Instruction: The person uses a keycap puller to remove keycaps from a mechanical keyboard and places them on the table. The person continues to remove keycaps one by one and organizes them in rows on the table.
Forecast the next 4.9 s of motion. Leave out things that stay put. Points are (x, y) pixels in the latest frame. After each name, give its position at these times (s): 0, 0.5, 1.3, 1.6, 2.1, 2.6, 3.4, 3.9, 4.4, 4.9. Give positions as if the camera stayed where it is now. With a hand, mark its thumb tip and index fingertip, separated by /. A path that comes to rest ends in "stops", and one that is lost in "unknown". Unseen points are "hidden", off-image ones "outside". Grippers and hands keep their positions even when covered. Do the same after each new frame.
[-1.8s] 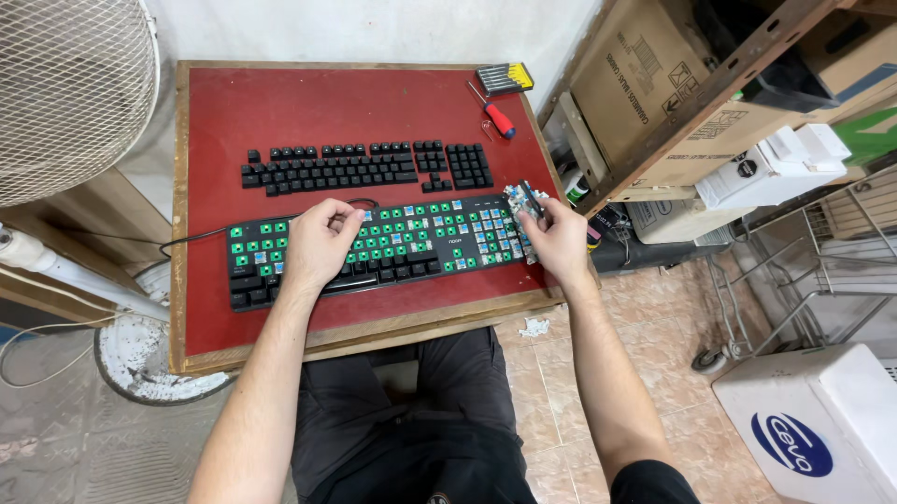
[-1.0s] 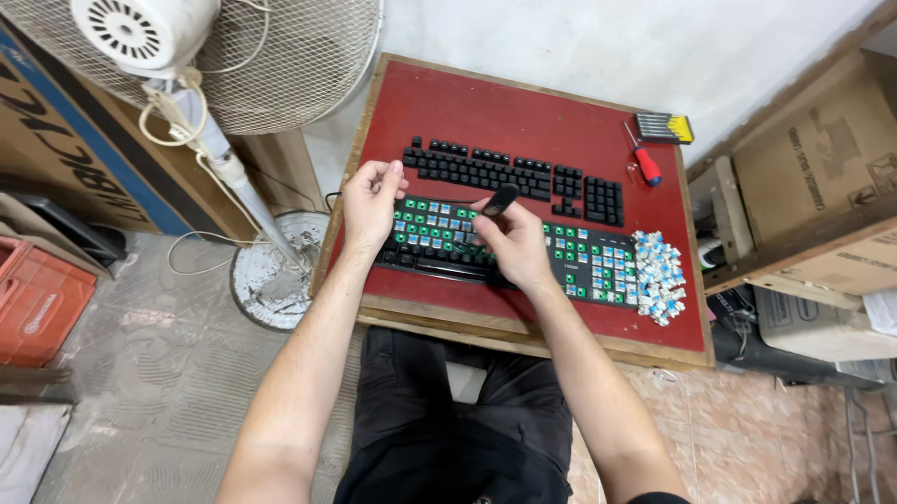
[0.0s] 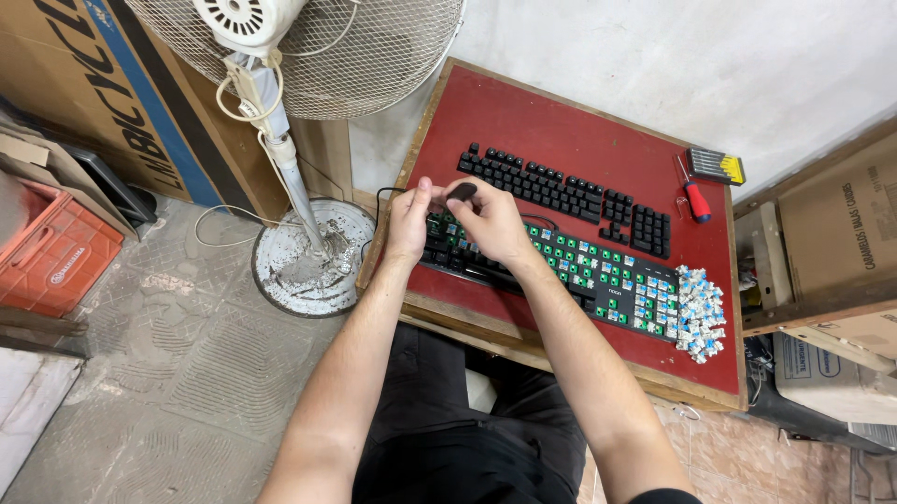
black keycap puller: (461, 193) (469, 195) (467, 203) (451, 204) (466, 211) (512, 193) (514, 197) (506, 200) (473, 210) (488, 204)
left hand: (427, 177)/(451, 189) (374, 172)/(436, 165) (374, 176)/(432, 169) (375, 176)/(433, 169) (371, 177)/(428, 169) (465, 206)/(458, 186) (457, 200)/(454, 188) stops
right hand: (452, 201)/(445, 200) (461, 203)/(454, 209) (455, 206)/(453, 210) (439, 212)/(442, 212) (454, 212)/(452, 215) (535, 185)/(518, 187) (481, 195)/(500, 182) (478, 196)/(486, 188) (451, 210)/(459, 194) (461, 206)/(471, 187)

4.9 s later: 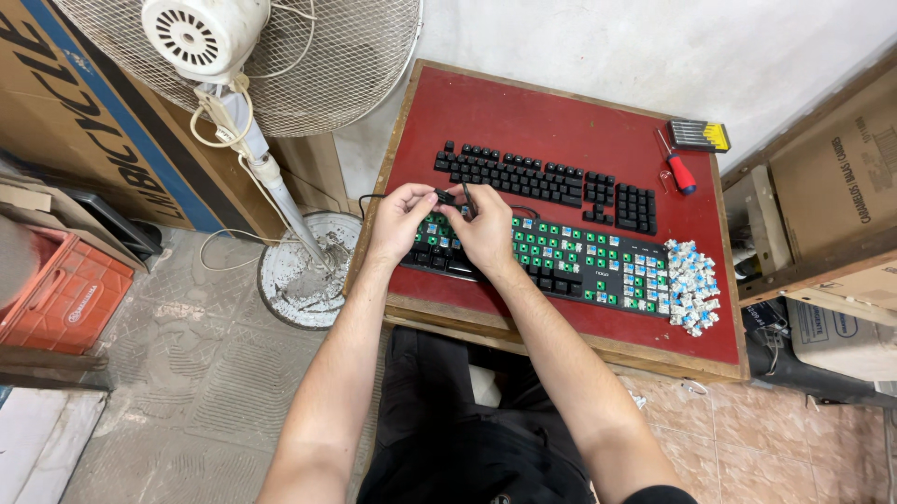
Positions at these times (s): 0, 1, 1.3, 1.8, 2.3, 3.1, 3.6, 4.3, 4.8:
black keycap puller: (468, 202) (516, 208) (515, 209) (516, 211) (566, 223) (719, 265) (632, 255) (588, 258) (592, 271)
black keycap: (444, 199) (436, 181) (434, 181) (442, 174) stops
blue and white key switch: hidden (500, 208) (502, 208) (502, 207) (540, 212) (696, 264) hidden hidden hidden
left hand: (434, 196)/(437, 188) (433, 177)/(430, 173) (433, 188)/(432, 174) (436, 180)/(434, 175) (527, 233)/(531, 215) (553, 273)/(555, 248) (550, 274)/(554, 247) (548, 282)/(556, 249) (547, 284)/(555, 250)
right hand: (443, 206)/(449, 187) (491, 212)/(501, 205) (493, 212)/(503, 206) (496, 212)/(503, 205) (534, 218)/(544, 203) (702, 258)/(703, 251) (618, 250)/(607, 262) (577, 254)/(579, 259) (581, 257)/(575, 259)

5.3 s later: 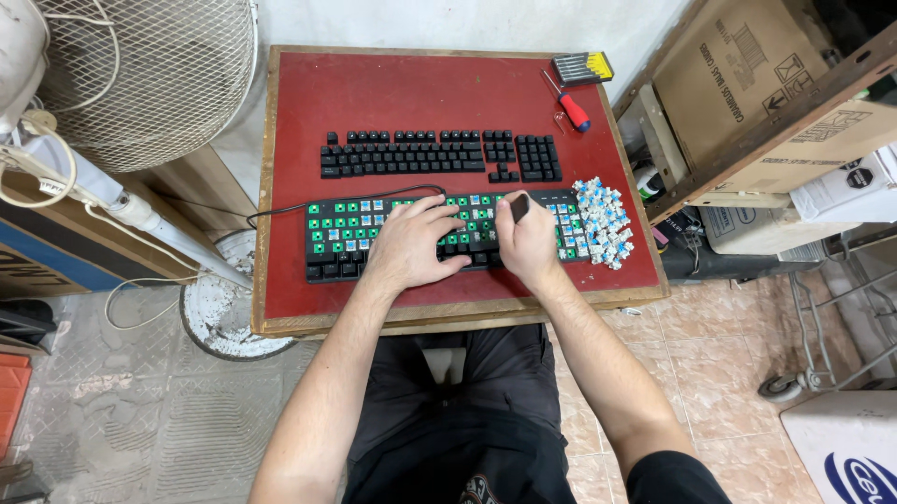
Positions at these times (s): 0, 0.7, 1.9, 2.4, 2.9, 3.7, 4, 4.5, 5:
black keycap puller: (517, 209) (477, 222) (496, 226) (506, 208) (485, 208) (488, 209) (496, 208) (496, 205) (503, 202)
long black keycap: hidden hidden hidden (459, 229) (438, 230) (431, 219) (435, 211) (433, 211) (411, 193)
left hand: (465, 261)/(463, 225) (465, 263)/(464, 225) (466, 261)/(465, 225) (461, 248)/(460, 210) (446, 225)/(446, 208) (439, 222)/(443, 223) (430, 217)/(428, 211) (426, 218)/(426, 210) (406, 201)/(403, 193)
right hand: (505, 200)/(500, 210) (468, 222)/(479, 232) (484, 219)/(494, 235) (487, 201)/(482, 214) (490, 195)/(479, 208) (497, 193)/(478, 197) (465, 215)/(467, 198) (463, 209)/(463, 202) (481, 195)/(482, 199)

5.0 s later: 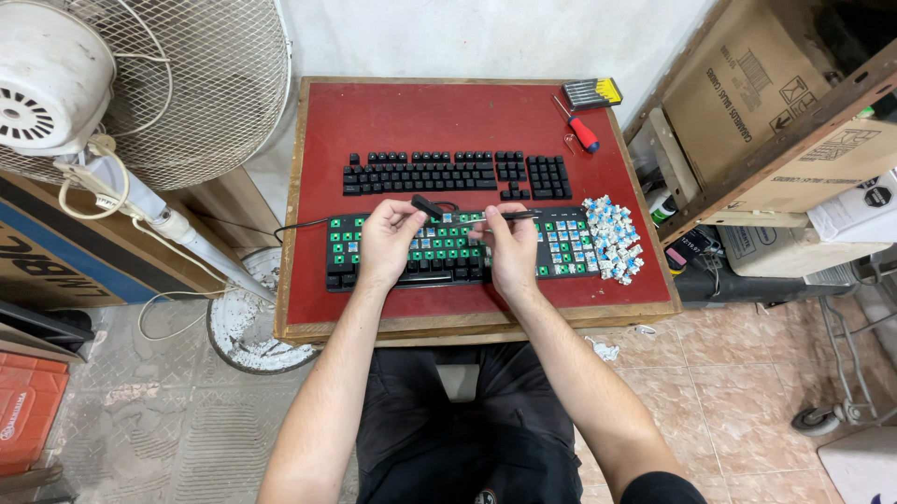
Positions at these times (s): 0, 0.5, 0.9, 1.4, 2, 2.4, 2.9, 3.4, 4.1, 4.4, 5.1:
black keycap puller: (513, 216) (463, 215) (468, 227) (474, 236) (537, 223) (535, 225) (535, 224) (536, 225) (586, 228) (632, 236) (526, 222)
long black keycap: (426, 207) (439, 214) (439, 225) (443, 239) (480, 201) stops
left hand: (422, 215)/(419, 207) (434, 222)/(432, 216) (440, 230)/(438, 210) (455, 241)/(463, 226) (472, 205)/(470, 197) (475, 205)/(473, 200) (479, 198)/(477, 195) (477, 201)/(472, 193) (458, 229)/(454, 227) stops
right hand: (492, 208)/(493, 212) (438, 225)/(451, 222) (450, 234)/(447, 222) (474, 244)/(471, 225) (520, 222)/(523, 218) (521, 223)/(525, 221) (522, 222)/(524, 222) (521, 223)/(526, 223) (563, 224)/(567, 216) (614, 243)/(620, 237) (505, 229)/(505, 227)

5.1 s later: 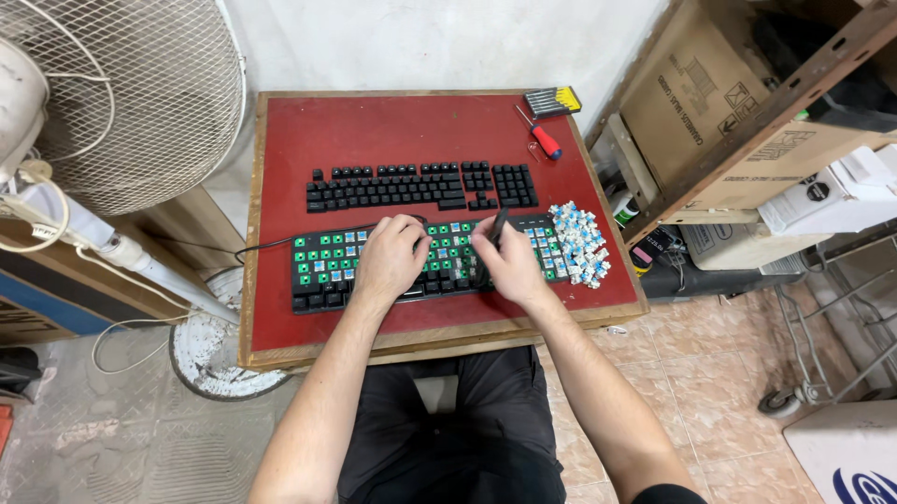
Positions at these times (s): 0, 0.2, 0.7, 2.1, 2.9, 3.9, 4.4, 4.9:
black keycap puller: (496, 230) (477, 239) (463, 240) (501, 217) (454, 226) (453, 229) (455, 232) (463, 227)
left hand: (427, 238)/(424, 239) (426, 239)/(423, 239) (427, 239)/(422, 239) (431, 248)/(428, 235) (424, 244)/(425, 229) (421, 241)/(422, 225) (422, 245)/(426, 220) (430, 233)/(440, 223)
right hand: (476, 238)/(476, 236) (455, 245)/(456, 249) (445, 241)/(452, 252) (481, 204)/(471, 226) (429, 232)/(437, 231) (436, 231)/(440, 232) (426, 241)/(434, 230) (437, 231)/(442, 226)

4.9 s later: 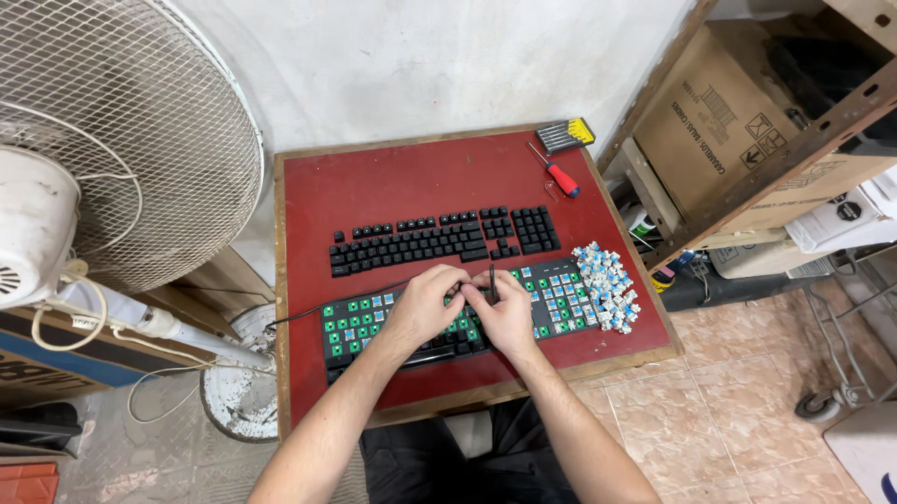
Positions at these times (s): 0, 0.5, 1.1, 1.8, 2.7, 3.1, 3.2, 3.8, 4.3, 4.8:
black keycap puller: (492, 283) (511, 282) (511, 286) (512, 283) (510, 285) (507, 285) (507, 288) (525, 287) (644, 283) (619, 284)
small black keycap: (457, 287) (451, 261) stops
left hand: (461, 292)/(470, 283) (450, 266)/(448, 255) (446, 272)/(446, 263) (449, 267)/(451, 263) (452, 266)/(450, 261) (453, 274)/(449, 274) (454, 276)/(449, 276) (450, 287)/(444, 282) stops
right hand: (466, 289)/(470, 282) (486, 284)/(484, 282) (484, 286)/(486, 289) (485, 285)/(486, 287) (485, 288)/(486, 290) (482, 290)/(483, 290) (482, 295)/(483, 293) (498, 294)/(503, 281) (618, 288)/(623, 281) (606, 281)/(575, 280)

